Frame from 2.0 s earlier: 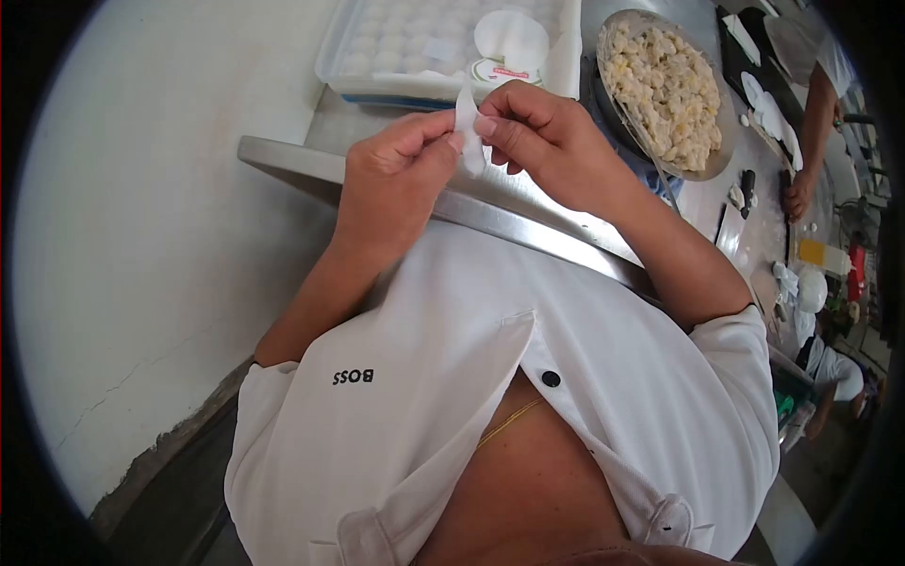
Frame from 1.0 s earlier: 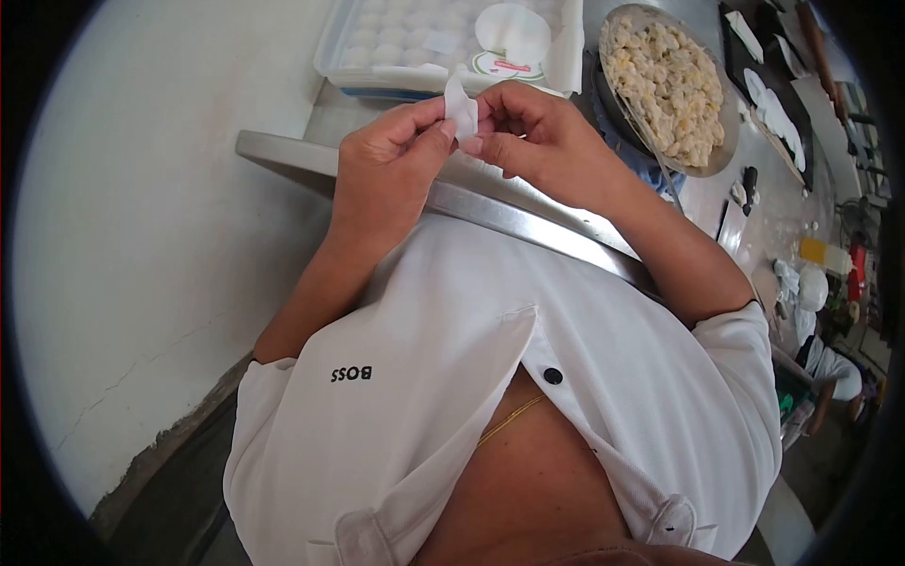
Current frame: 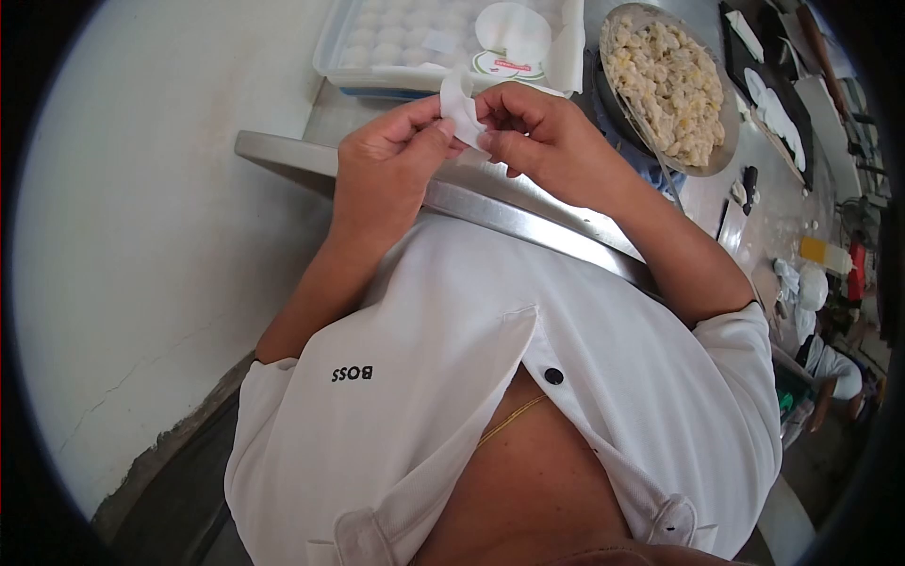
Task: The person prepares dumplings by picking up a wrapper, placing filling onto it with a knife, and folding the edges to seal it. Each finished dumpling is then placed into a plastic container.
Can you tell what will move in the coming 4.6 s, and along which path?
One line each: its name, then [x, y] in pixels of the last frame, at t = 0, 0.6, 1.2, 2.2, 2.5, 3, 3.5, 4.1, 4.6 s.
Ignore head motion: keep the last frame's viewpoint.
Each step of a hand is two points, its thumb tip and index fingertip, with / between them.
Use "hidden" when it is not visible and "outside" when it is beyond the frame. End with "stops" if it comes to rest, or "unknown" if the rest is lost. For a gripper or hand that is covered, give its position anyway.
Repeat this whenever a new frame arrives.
white dumpling wrapper: [461, 112] [467, 119] [473, 105] [478, 140] [469, 128] [474, 116] [484, 153] [472, 147] [476, 134]
left hand: [448, 124]/[454, 99] [448, 131]/[463, 105] [452, 117]/[464, 106] [463, 123]/[471, 112] [445, 116]/[450, 107] [443, 106]/[454, 98] [470, 119]/[470, 107] [434, 97]/[448, 102] [443, 98]/[456, 97]
right hand: [489, 138]/[479, 123] [487, 112]/[484, 120] [494, 107]/[488, 114] [490, 114]/[485, 119] [499, 105]/[484, 106] [511, 78]/[497, 90] [495, 121]/[482, 120] [489, 118]/[473, 122] [505, 83]/[489, 88]

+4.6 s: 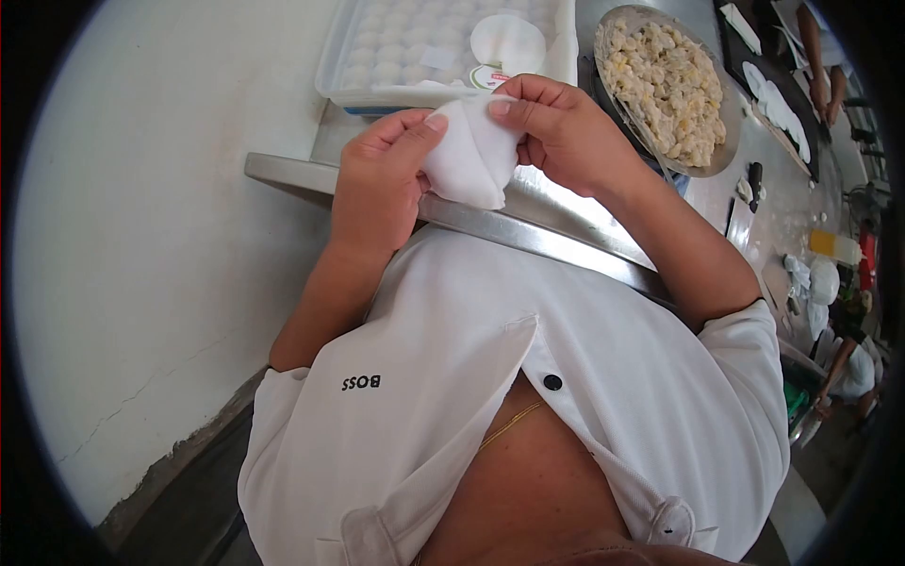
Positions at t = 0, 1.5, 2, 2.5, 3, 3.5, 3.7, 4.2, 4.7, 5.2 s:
white dumpling wrapper: [472, 150] [655, 126] [617, 100] [613, 148] [627, 161] [638, 170] [652, 167] [641, 163] [621, 145] [622, 161]
metal table knife: [653, 153] [653, 153] [663, 154] [669, 155] [671, 117] [671, 117] [671, 117] [671, 117] [671, 117] [670, 152]
left hand: [438, 117]/[452, 114] [400, 27]/[388, 31] [583, 75]/[591, 113] [594, 81]/[639, 119] [613, 110]/[638, 127] [632, 150]/[642, 156] [619, 143]/[630, 151] [619, 155]/[618, 162] [606, 128]/[610, 152] [630, 167]/[619, 160]
right hand: [497, 99]/[483, 104] [685, 95]/[666, 88] [610, 147]/[614, 118] [665, 174]/[680, 171] [654, 162]/[645, 162] [661, 158]/[649, 158] [674, 157]/[661, 157] [665, 159]/[650, 157] [630, 179]/[626, 160] [678, 182]/[678, 167]

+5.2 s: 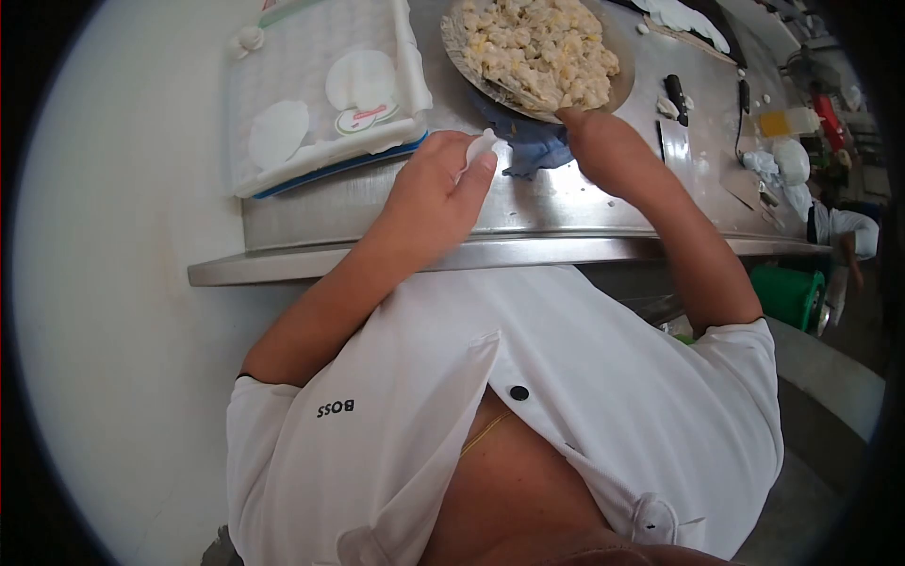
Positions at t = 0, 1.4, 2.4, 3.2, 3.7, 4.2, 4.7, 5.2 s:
white dumpling wrapper: [481, 147] [489, 125] [479, 92] [436, 100] [454, 100] [474, 105] [471, 107] [474, 118]
metal table knife: [543, 110] [573, 108] [573, 129] [554, 112] hidden hidden hidden hidden
left hand: [487, 151]/[483, 147] [462, 70]/[476, 103] [448, 43]/[484, 51] [385, 50]/[435, 51] [398, 48]/[449, 47] [444, 65]/[478, 67] [462, 81]/[469, 77] [477, 97]/[483, 95]
right hand: [572, 134]/[569, 119] [600, 127]/[587, 119] [618, 171]/[606, 141] [584, 129]/[582, 122] [496, 138]/[497, 94] [509, 120]/[508, 110] [510, 111]/[506, 104] [512, 113]/[501, 102]

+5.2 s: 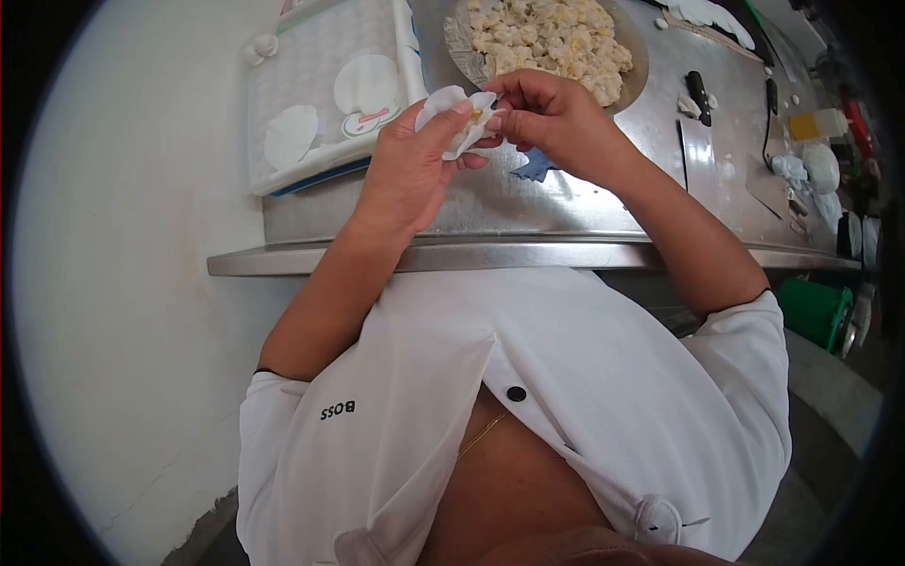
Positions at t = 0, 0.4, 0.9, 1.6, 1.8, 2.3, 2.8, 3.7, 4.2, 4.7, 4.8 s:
white dumpling wrapper: [460, 119] [462, 130] [462, 126] [470, 123] [472, 129] [473, 127] [475, 132] [484, 135] stops
left hand: [458, 98]/[470, 95] [462, 106]/[469, 106] [458, 106]/[471, 109] [474, 115]/[479, 108] [484, 126]/[479, 112] [471, 111]/[473, 106] [477, 120]/[481, 121] [483, 128]/[480, 123] stops
right hand: [498, 113]/[489, 101] [495, 127]/[492, 118] [497, 126]/[497, 120] stops

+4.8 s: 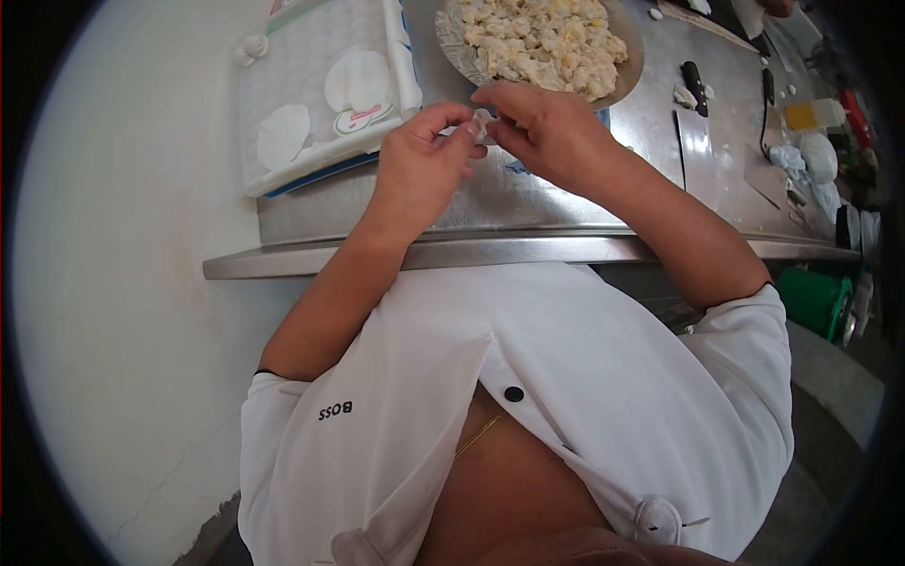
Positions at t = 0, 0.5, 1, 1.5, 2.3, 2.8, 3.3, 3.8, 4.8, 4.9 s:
white dumpling wrapper: [481, 126] [476, 126] [478, 128] [472, 125] [478, 130] [473, 119] [479, 113] [477, 144] [286, 121] [266, 102]
left hand: [474, 120]/[474, 116] [450, 100]/[490, 112] [451, 101]/[485, 112] [447, 100]/[484, 111] [449, 98]/[491, 110] [444, 93]/[486, 101] [456, 108]/[451, 71] [446, 120]/[484, 119] [235, 121]/[284, 115] [223, 123]/[263, 116]
right hand: [497, 122]/[492, 110] [496, 110]/[488, 104] [500, 118]/[493, 119] [501, 118]/[498, 109] [494, 116]/[487, 114] [503, 79]/[494, 96] [495, 98]/[494, 112] [491, 124]/[489, 126] [295, 122]/[287, 96] [260, 96]/[272, 85]

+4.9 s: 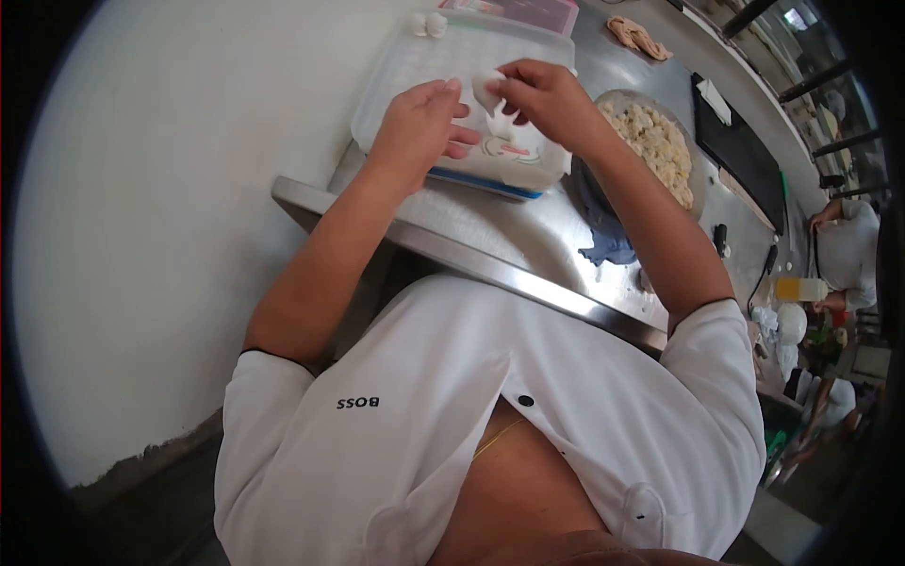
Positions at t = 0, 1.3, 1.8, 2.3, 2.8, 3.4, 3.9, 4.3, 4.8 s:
white dumpling wrapper: [488, 91] hidden [453, 28] stops
white dumpling wrapper: [428, 118] [428, 118] [428, 116] [548, 196] [602, 244] [595, 230] [589, 217] [591, 212] [594, 203]
metal table knife: hidden hidden hidden hidden [643, 225] [648, 219] [659, 223] [663, 233] [652, 224]
left hand: [458, 77]/[473, 98] [385, 79]/[382, 74] [385, 79]/[378, 74] [530, 110]/[572, 152] [616, 238]/[604, 221] [612, 189]/[612, 210] [605, 173]/[600, 199] [595, 163]/[594, 191] [597, 151]/[597, 171]
right hand: [494, 84]/[491, 81] [441, 59]/[456, 58] [426, 91]/[425, 88] [572, 162]/[568, 151] [653, 253]/[662, 242] [668, 243]/[660, 233] [675, 238]/[665, 223] [689, 258]/[678, 245] [669, 244]/[660, 234]

